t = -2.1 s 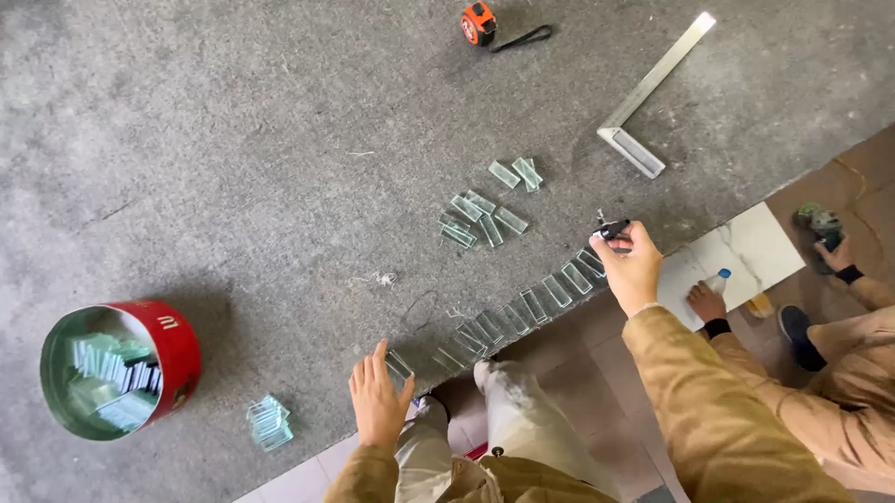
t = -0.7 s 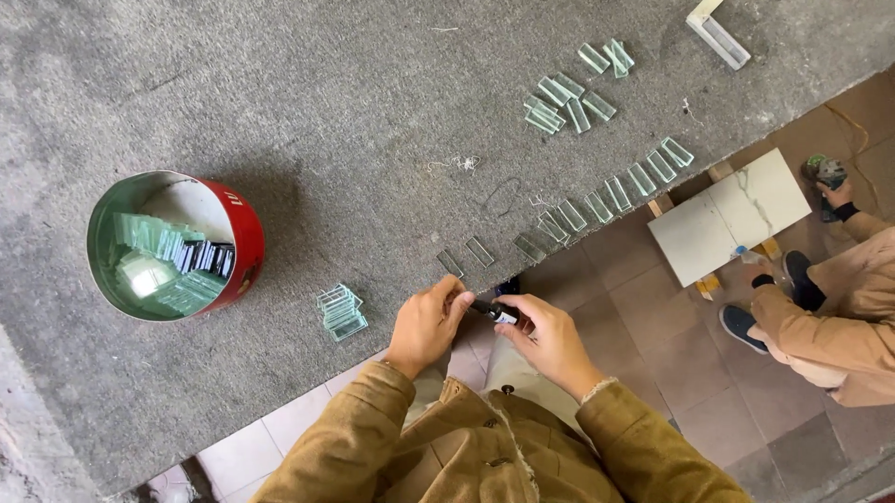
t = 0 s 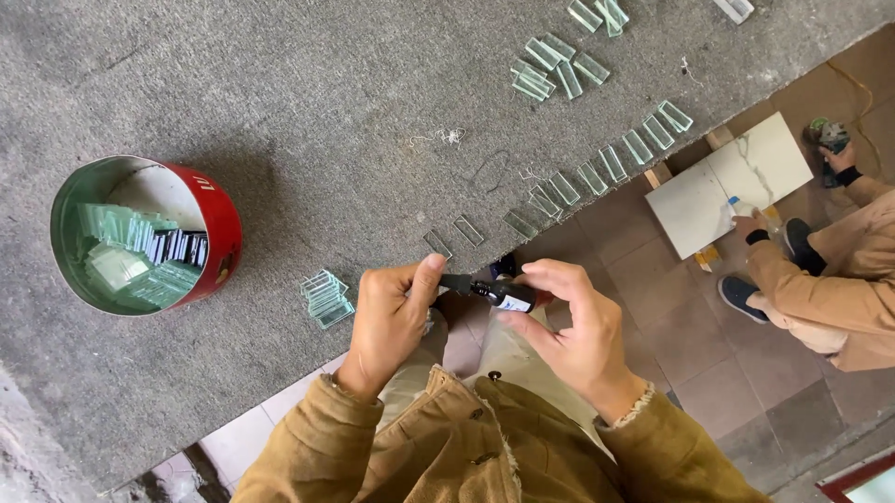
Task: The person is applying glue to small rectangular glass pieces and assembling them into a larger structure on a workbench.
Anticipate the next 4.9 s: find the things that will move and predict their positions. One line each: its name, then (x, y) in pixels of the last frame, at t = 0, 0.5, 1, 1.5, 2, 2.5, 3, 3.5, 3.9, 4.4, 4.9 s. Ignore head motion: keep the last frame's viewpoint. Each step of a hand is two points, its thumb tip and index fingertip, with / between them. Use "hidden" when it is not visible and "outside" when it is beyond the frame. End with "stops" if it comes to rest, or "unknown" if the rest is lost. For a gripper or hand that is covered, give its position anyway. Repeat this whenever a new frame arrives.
small black glue bottle: (510, 296) (515, 279) (491, 236) (495, 245) (492, 237) (494, 242) (492, 238) (489, 237) (498, 245) stops
black glue bottle cap: (456, 284) (434, 269) (441, 294) (432, 296) stops
left hand: (437, 259)/(425, 316) (413, 258)/(431, 290) (426, 294)/(433, 299) (419, 298)/(427, 302) (419, 296)/(428, 301) (418, 293)/(427, 301) (417, 294)/(426, 303) (418, 294)/(426, 300) stops
right hand: (500, 310)/(528, 268) (510, 291)/(538, 255) (488, 242)/(501, 232) (494, 251)/(505, 242) (490, 243)/(500, 235) (493, 246)/(502, 239) (491, 243)/(500, 236) (486, 242)/(497, 235) (496, 250)/(507, 243) stops

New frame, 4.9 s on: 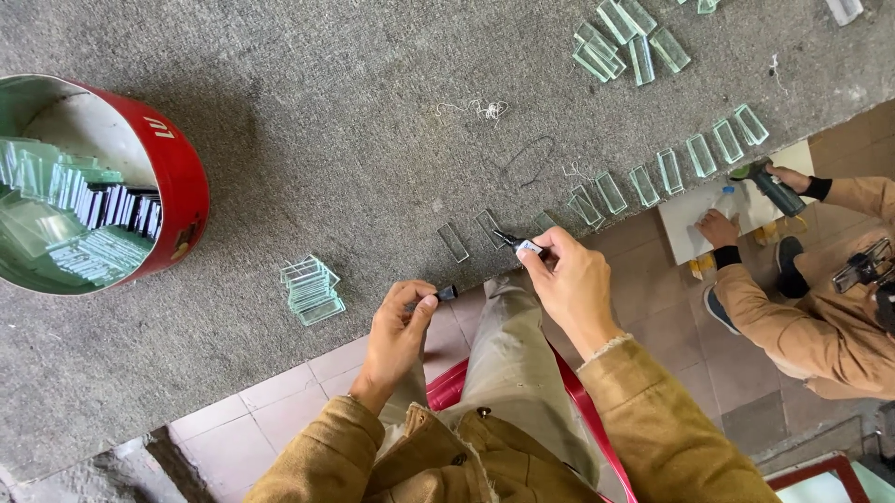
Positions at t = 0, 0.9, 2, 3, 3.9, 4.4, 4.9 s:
small black glue bottle: (527, 247) (525, 289) (520, 294) (489, 287) (469, 290) (401, 192) (401, 194)
black glue bottle cap: (445, 293) (461, 282) (467, 289) (448, 289) (424, 295) (378, 216) (380, 217)
left hand: (431, 295)/(437, 299) (453, 283)/(457, 282) (463, 291)/(461, 283) (440, 290)/(430, 300) (418, 303)/(412, 293) (380, 225)/(368, 222) (455, 268)/(435, 227)
right hand: (526, 256)/(538, 249) (524, 302)/(536, 274) (514, 313)/(570, 240) (599, 253)/(560, 263) (499, 307)/(490, 280) (511, 299)/(510, 278) (510, 294)/(500, 274)

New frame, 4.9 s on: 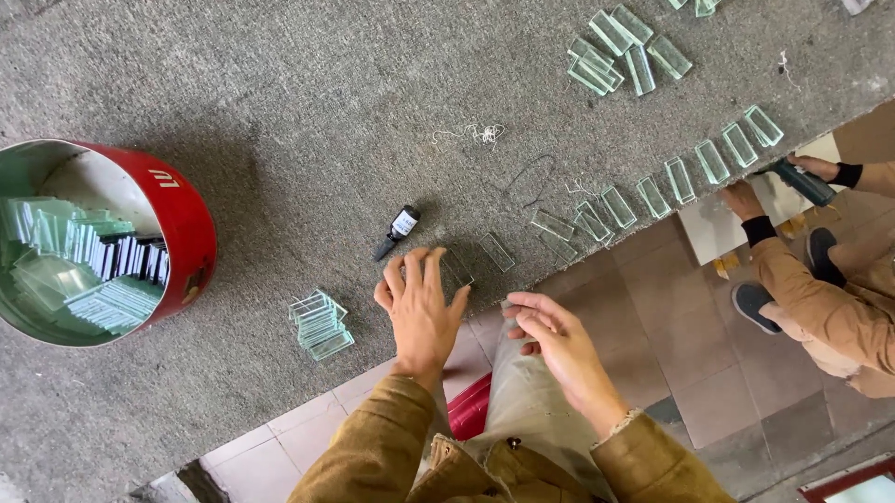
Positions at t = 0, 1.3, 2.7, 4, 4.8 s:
small rectangular glass piece: (457, 270) (495, 246) (491, 245) (501, 241) (499, 239)
left hand: (464, 292)/(441, 252) (463, 291)/(456, 254) (480, 236)/(475, 236) stops
right hand: (521, 318)/(510, 297) (500, 258)/(506, 243) (495, 258)/(503, 239) (497, 264)/(513, 237) (497, 261)/(509, 243)

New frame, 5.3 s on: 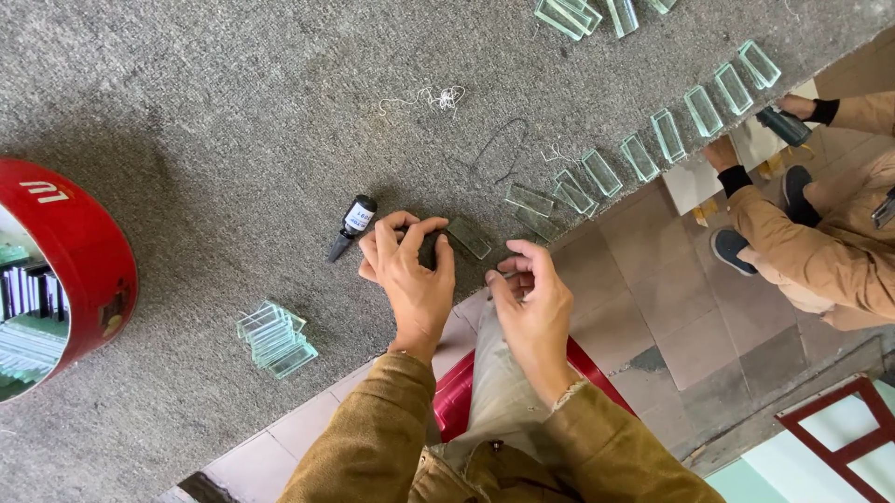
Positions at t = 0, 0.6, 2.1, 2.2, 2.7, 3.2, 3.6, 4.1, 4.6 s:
left hand: (441, 238)/(443, 228) (438, 232)/(455, 213) (448, 225)/(453, 219) (443, 228)/(457, 212) (439, 237)/(454, 202) (440, 237)/(453, 202) (441, 236)/(455, 199) (422, 284)/(420, 250) (411, 354)/(424, 318)
right hand: (492, 275)/(511, 246) (478, 266)/(496, 244) (485, 262)/(498, 246) (486, 263)/(508, 236) (484, 274)/(500, 247) (484, 275)/(497, 250) (486, 274)/(507, 246) (524, 310)/(533, 271) (501, 268)/(439, 224)

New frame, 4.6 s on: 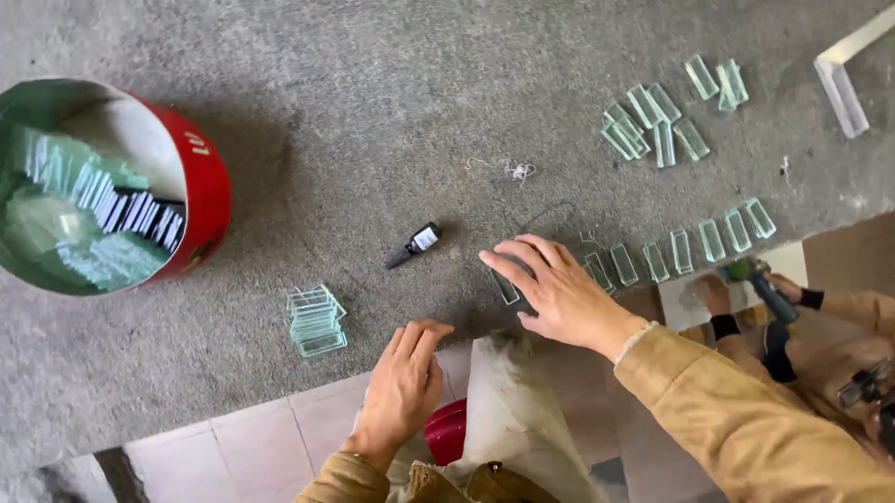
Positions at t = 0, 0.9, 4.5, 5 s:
small rectangular glass piece: (505, 285) (511, 287) outside outside
small rectangular glass piece: (505, 286) (511, 289) outside outside
left hand: (429, 359)/(450, 330) (435, 383)/(451, 340) unknown
right hand: (521, 311)/(486, 256) (517, 301)/(470, 258) outside outside

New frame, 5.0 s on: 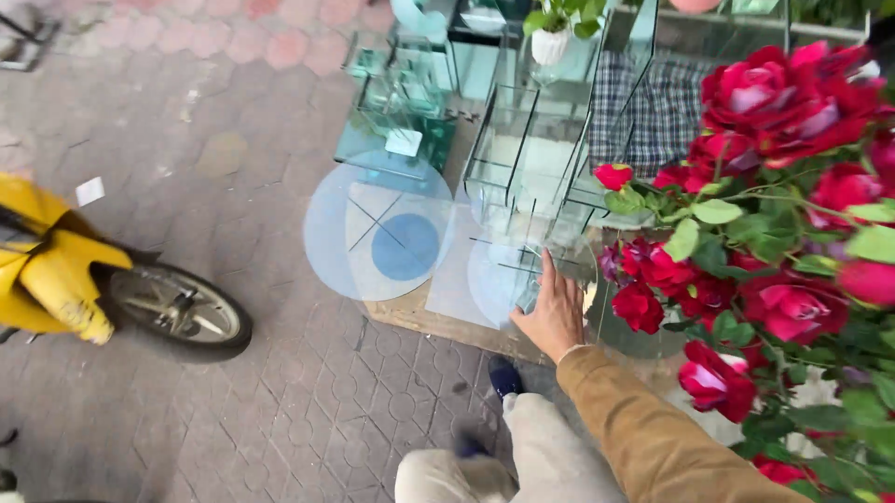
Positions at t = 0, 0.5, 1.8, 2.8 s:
small rectangular glass piece: (529, 295) (517, 327) (491, 324) (489, 329)
small rectangular glass piece: (529, 295) (517, 327) (491, 324) (489, 329)
right hand: (520, 313)/(545, 251) (507, 343)/(538, 288) (499, 339)/(521, 319) (487, 346)/(502, 332)

